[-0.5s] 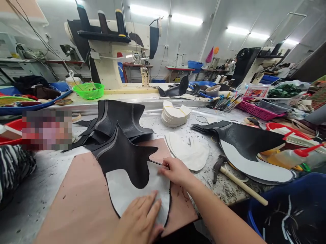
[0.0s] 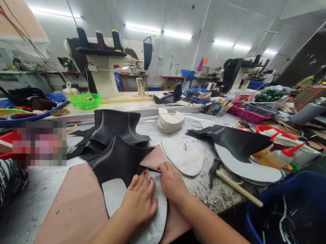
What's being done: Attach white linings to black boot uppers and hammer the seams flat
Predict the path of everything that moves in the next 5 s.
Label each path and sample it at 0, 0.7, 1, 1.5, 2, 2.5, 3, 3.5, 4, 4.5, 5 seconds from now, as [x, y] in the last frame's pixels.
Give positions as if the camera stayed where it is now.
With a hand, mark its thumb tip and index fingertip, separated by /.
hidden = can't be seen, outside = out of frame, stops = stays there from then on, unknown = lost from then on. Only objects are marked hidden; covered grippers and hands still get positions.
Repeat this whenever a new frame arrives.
white U-shaped lining: [133, 202] [136, 210] [137, 214] [133, 221] [136, 213] [138, 215] [138, 216] [135, 214] [135, 216] [137, 214] [140, 214]
black boot upper: [123, 168] [125, 169] [125, 171] [126, 172] [126, 171] [124, 174] [124, 174] [120, 173] [121, 175] [123, 171] [124, 170]
right hand: [162, 177]/[156, 171] outside/[148, 202] [150, 190]/[146, 188] [139, 240]/[137, 204] [117, 218]/[114, 217] [117, 219]/[111, 222] [119, 223]/[109, 226] [122, 208]/[109, 204] [120, 220]/[107, 224] [121, 221]/[114, 226] [104, 235]/[108, 200]

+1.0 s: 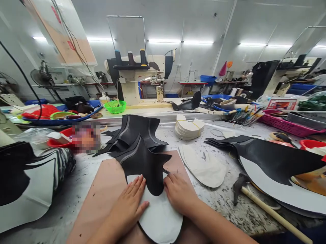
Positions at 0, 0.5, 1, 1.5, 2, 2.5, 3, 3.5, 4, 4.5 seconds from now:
left hand: [149, 201]/[148, 181] [139, 219]/[129, 185] [126, 184]/[130, 177] [130, 191]/[135, 194] [131, 200]/[138, 195] [131, 200]/[137, 201] [127, 209]/[137, 187] [123, 192]/[129, 190] [132, 199]/[140, 182] [130, 202]/[137, 188]
right hand: [169, 190]/[165, 187] [158, 233]/[157, 200] [140, 208]/[138, 206] [140, 208]/[135, 209] [142, 212]/[134, 213] [145, 199]/[135, 193] [144, 207]/[134, 208] [144, 210]/[138, 213] [130, 218]/[133, 191] [141, 195]/[133, 183]

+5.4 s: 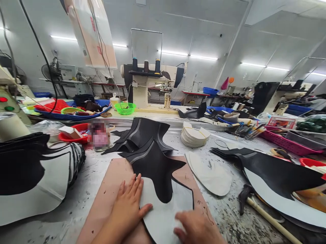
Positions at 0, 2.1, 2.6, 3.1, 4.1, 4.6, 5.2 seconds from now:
white U-shaped lining: [166, 213] hidden hidden hidden hidden hidden [59, 193]
black boot upper: [157, 172] hidden hidden hidden hidden hidden [47, 172]
white U-shaped lining: [212, 175] [212, 175] [211, 166] [213, 169] [246, 128] [222, 170] [162, 218]
black boot upper: [148, 131] [145, 133] [148, 148] [152, 173] stops
left hand: [149, 204]/[144, 181] [156, 149]/[161, 146] unknown
right hand: [179, 215]/[177, 207] [212, 182]/[209, 177] [213, 183]/[212, 179] [213, 170]/[209, 170] [243, 117]/[246, 115] [228, 234]/[218, 221] [177, 221]/[167, 212]

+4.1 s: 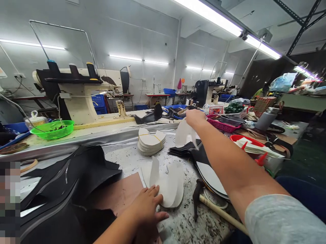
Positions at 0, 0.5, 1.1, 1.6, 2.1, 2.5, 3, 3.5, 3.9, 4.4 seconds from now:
white U-shaped lining: [185, 131] [141, 219] outside outside outside outside outside outside outside outside
left hand: [166, 219]/[164, 206] [129, 230]/[135, 200] outside outside outside outside outside outside outside outside
right hand: [181, 121]/[184, 118] outside outside outside outside outside outside outside unknown

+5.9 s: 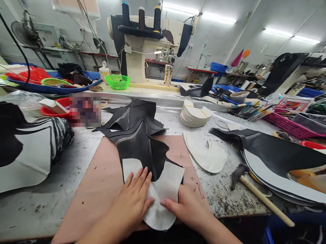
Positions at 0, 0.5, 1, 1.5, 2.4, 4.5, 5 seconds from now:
white U-shaped lining: [155, 193] [155, 193] [154, 191] [153, 190] [154, 185] [153, 192] [149, 191]
black boot upper: [145, 149] [146, 150] [145, 148] [146, 148] [148, 148] [143, 151] [138, 153]
left hand: [151, 191]/[153, 174] [162, 220]/[164, 192] [159, 212]/[165, 198] [159, 211]/[167, 191] [172, 209]/[179, 196] [129, 185]/[140, 178] unknown
right hand: [162, 199]/[159, 192] [170, 191]/[166, 182] [166, 183]/[164, 177] [166, 181]/[172, 184] [177, 166]/[176, 159] [169, 217]/[159, 205] [145, 212]/[140, 195]

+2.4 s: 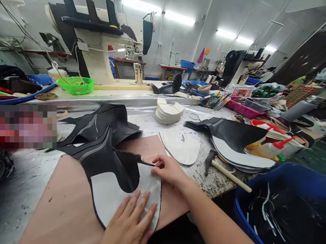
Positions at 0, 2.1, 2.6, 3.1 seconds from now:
white U-shaped lining: [128, 202] [124, 215] [122, 212] [120, 218]
black boot upper: [115, 163] [104, 170] [101, 172] [100, 169]
left hand: [150, 223]/[157, 205] [94, 214]/[110, 200] unknown
right hand: [154, 171]/[152, 164] [146, 235]/[134, 225] [118, 240]/[111, 221] [126, 217]/[121, 196]

